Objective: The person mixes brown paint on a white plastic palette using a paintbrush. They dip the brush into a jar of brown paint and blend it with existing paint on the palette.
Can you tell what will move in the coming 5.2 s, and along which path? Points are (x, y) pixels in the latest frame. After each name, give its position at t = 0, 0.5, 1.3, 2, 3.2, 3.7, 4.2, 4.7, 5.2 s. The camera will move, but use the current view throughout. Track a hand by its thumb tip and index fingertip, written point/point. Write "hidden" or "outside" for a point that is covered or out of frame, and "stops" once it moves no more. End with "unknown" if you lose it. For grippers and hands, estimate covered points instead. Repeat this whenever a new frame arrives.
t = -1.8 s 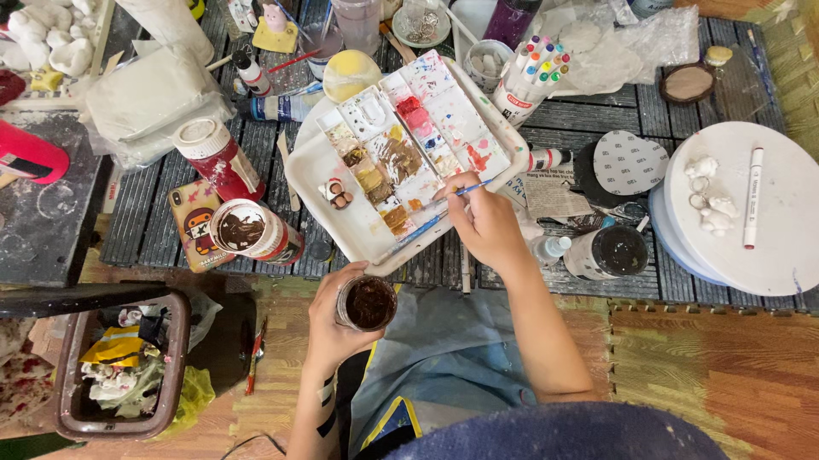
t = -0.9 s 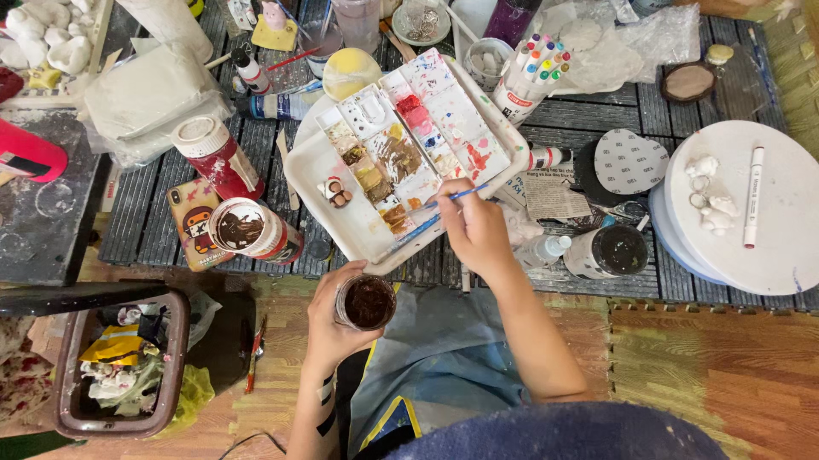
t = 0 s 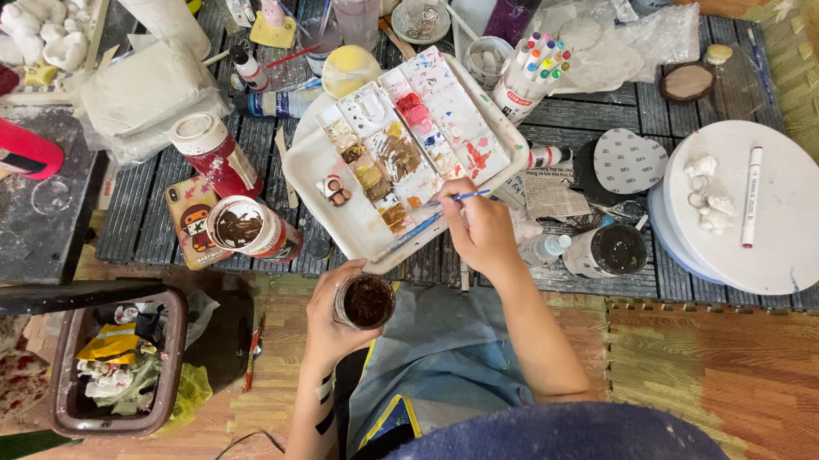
blue-handled paintbrush: (456, 198) (437, 220) (452, 231) (455, 233) (492, 280) (496, 271) (495, 288) (497, 286) (465, 278)
jar of brown paint: (365, 302) (363, 303) (360, 301) (360, 301) (432, 273) stops
white jar lid with brown paint inside: (237, 225) (237, 225) (237, 225) (237, 225) (237, 225) (237, 225) (223, 251) (436, 283) (427, 274)
left hand: (384, 320)/(361, 273) (382, 320)/(358, 273) (380, 318)/(355, 271) (381, 316)/(354, 271) (451, 289)/(412, 246) (279, 269)/(222, 267) (261, 246)/(195, 237) (448, 307)/(421, 253) (440, 298)/(407, 252)
right hand: (443, 200)/(442, 196) (433, 217)/(431, 212) (448, 232)/(449, 223) (454, 235)/(454, 224) (447, 314)/(475, 302) (469, 304)/(479, 298) (478, 302)/(480, 298) (480, 304)/(481, 300) (438, 299)/(449, 289)

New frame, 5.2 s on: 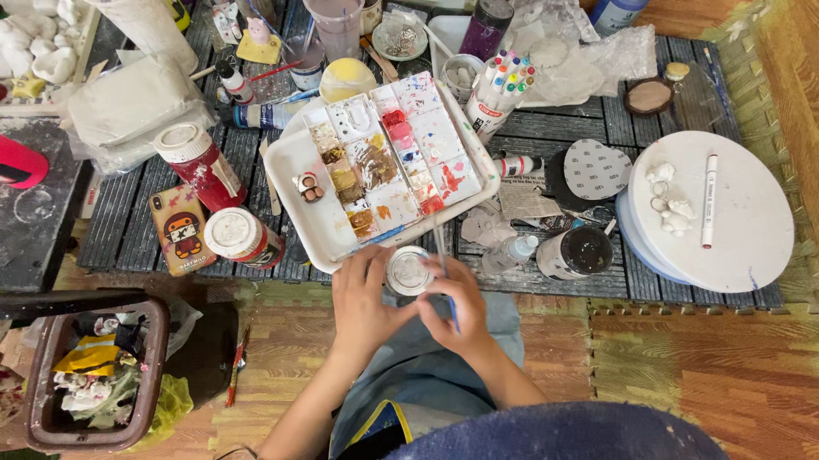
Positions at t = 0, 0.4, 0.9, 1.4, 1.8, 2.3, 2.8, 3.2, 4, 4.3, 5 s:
blue-handled paintbrush: (445, 275) (413, 250) (418, 283) (438, 245) (412, 297) (462, 242) (473, 246) (440, 236) (319, 282) (340, 283) (451, 241)
jar of brown paint: (409, 272) (403, 284) (403, 335) (413, 299) (406, 373) (433, 292) (436, 287) (400, 306) (306, 324) (319, 351) (234, 309)
white jar lid with brown paint inside: (409, 271) (410, 275) (428, 318) (436, 279) (443, 335) (463, 269) (462, 263) (421, 283) (313, 308) (326, 346) (221, 309)
left hand: (423, 295)/(391, 251) (413, 298)/(390, 260) (404, 371)/(425, 316) (421, 332)/(407, 276) (401, 377)/(455, 371) (446, 325)/(440, 282) (450, 316)/(426, 255) (415, 324)/(387, 263) (325, 329)/(292, 298) (341, 356)/(316, 310) (260, 294)/(204, 300)
right hand: (421, 296)/(430, 285) (383, 288)/(408, 275) (417, 346)/(439, 319) (416, 282)/(442, 277) (434, 342)/(452, 330) (446, 266)/(468, 267) (443, 260)/(467, 260) (397, 284)/(422, 265) (287, 317)/(315, 291) (307, 363)/(327, 318) (486, 292)/(449, 263)

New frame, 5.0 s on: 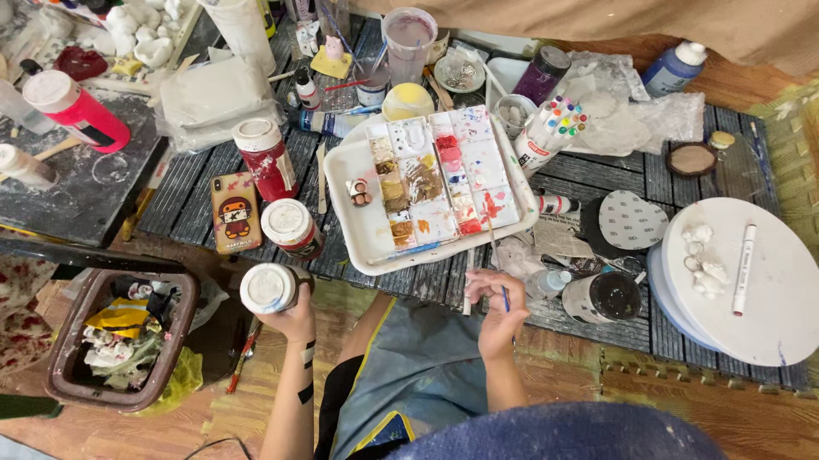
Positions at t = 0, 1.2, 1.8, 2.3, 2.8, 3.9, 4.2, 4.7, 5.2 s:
blue-handled paintbrush: (498, 262) (503, 283) (499, 283) (500, 277) (453, 238) (464, 261) (467, 263) (476, 260) (480, 252)
jar of brown paint: (279, 291) (302, 241) (302, 241) (287, 199) stops
white jar lid with brown paint inside: (267, 289) (290, 226) (290, 226) (277, 183) stops
dark red paint bottle with white lid: (266, 158) (257, 148) (266, 124) stops
left hand: (303, 282)/(252, 278) (270, 146)/(235, 119) (328, 252)/(263, 213) (314, 199)/(250, 182) (335, 241)/(332, 221) (359, 253)/(355, 238) stops
right hand: (526, 317)/(491, 283) (513, 285)/(492, 280) (508, 284)/(489, 281) (501, 282)/(494, 276) (436, 235)/(435, 233) (448, 257)/(449, 252) (456, 259)/(451, 256) (473, 253)/(458, 257) (468, 249)/(466, 247)

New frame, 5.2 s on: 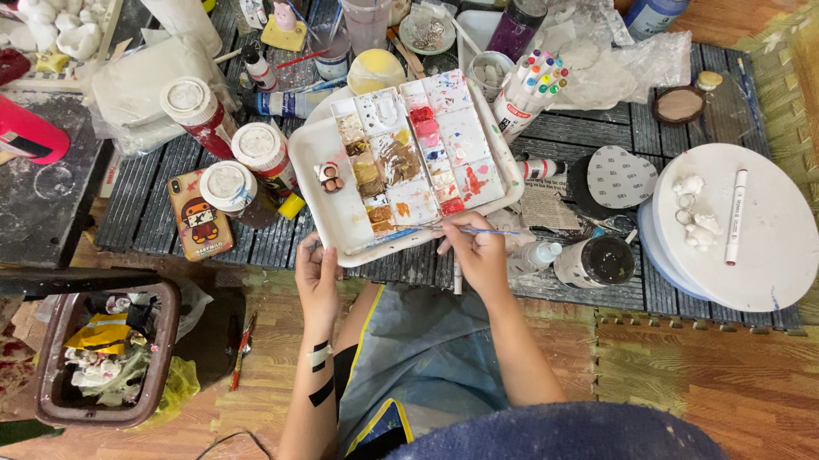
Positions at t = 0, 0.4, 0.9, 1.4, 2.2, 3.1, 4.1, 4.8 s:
blue-handled paintbrush: (461, 230) (474, 226) (450, 216) (427, 212) (437, 211) (404, 198) (423, 196) (442, 195)
right hand: (448, 229)/(445, 227) (470, 223)/(466, 222) (434, 216)/(438, 216) (406, 213)/(411, 212) (417, 213)/(422, 206) (391, 207)/(396, 200) (409, 202)/(412, 199) (418, 207)/(420, 202)

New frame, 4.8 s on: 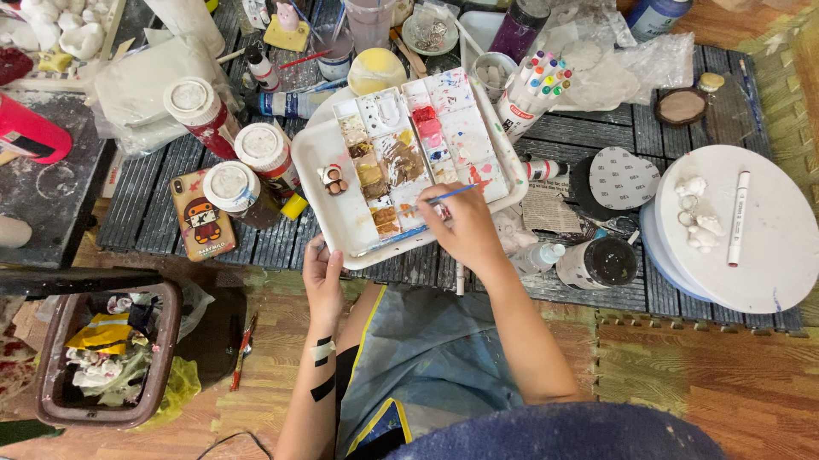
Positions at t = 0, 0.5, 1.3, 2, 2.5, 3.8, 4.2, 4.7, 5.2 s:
blue-handled paintbrush: (445, 195) (449, 213) (448, 245) (443, 243) (482, 244) (424, 277) (400, 263) (436, 260) (428, 258)
small pale pink stick tool: (633, 236) (633, 236) (633, 236) (633, 236) (633, 236) (633, 236) (633, 236) (633, 236) (619, 287)
left hand: (337, 251)/(331, 234) (336, 253)/(331, 236) (335, 253)/(330, 235) (335, 253)/(329, 236) (335, 250)/(333, 240) (434, 301)/(445, 296) (403, 287)/(409, 285) (432, 282)/(439, 284) (427, 280)/(432, 285)
right hand: (421, 207)/(424, 202) (431, 219)/(428, 213) (447, 248)/(442, 237) (444, 251)/(434, 242) (502, 251)/(488, 246) (441, 330)/(456, 314) (646, 312)/(656, 314) (607, 279)/(619, 271) (624, 299)/(629, 289)

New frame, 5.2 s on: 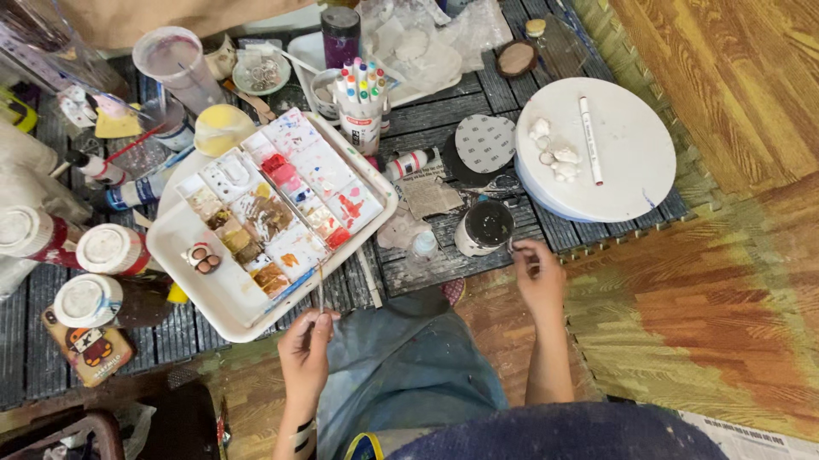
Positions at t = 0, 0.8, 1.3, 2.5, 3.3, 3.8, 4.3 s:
blue-handled paintbrush: (320, 296) (271, 305) (256, 319) (254, 313) (225, 332) (219, 340) (227, 336)
small pale pink stick tool: (512, 245) (532, 221) (355, 207) (330, 230) (299, 270) (284, 288) (286, 291)
left hand: (326, 318)/(335, 319) (280, 324)/(292, 323) (266, 337)/(278, 334) (264, 336)/(278, 333) (233, 359)/(235, 341) (225, 364)/(223, 346) (232, 359)/(232, 343)
right hand: (518, 255)/(517, 245) (524, 221)/(517, 213) (338, 212)/(332, 204) (335, 237)/(325, 230) (315, 276)/(303, 270) (312, 300)/(298, 298) (315, 297)/(302, 295)

